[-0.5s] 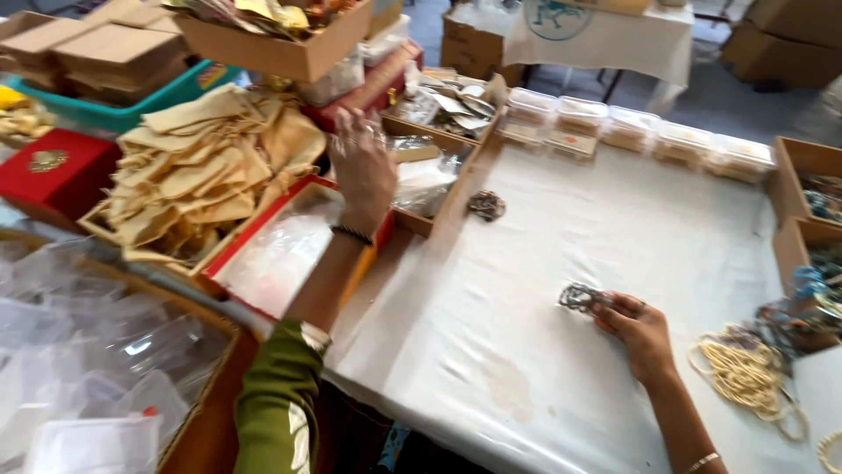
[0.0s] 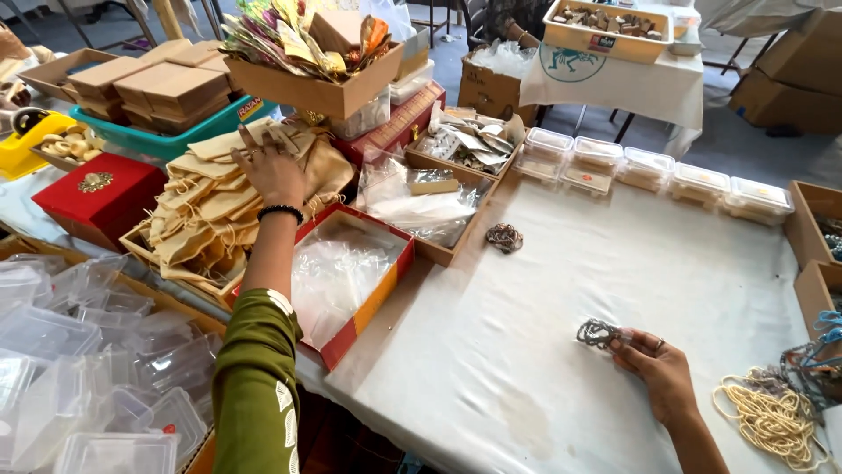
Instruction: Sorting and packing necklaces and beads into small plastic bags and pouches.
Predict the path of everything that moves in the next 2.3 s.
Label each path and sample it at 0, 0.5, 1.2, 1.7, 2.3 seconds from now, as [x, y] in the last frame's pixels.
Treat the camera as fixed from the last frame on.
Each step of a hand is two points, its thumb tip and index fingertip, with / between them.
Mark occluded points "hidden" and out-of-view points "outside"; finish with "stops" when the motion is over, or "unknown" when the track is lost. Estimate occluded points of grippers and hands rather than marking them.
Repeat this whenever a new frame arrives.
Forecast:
small plastic bag of dark beads: [597, 334] [595, 334] [659, 319] [622, 319] [615, 336]
cream drawstring cloth pouch: [234, 141] [244, 140] [569, 297] [572, 292] [583, 296]
left hand: [298, 158]/[275, 139] [304, 157]/[289, 151] [569, 349]/[564, 340] [599, 332]/[574, 319] [599, 321]/[589, 326]
right hand: [620, 343]/[619, 332] [619, 341]/[618, 330] [677, 333]/[680, 329] [649, 332]/[641, 326] [630, 339]/[628, 336]

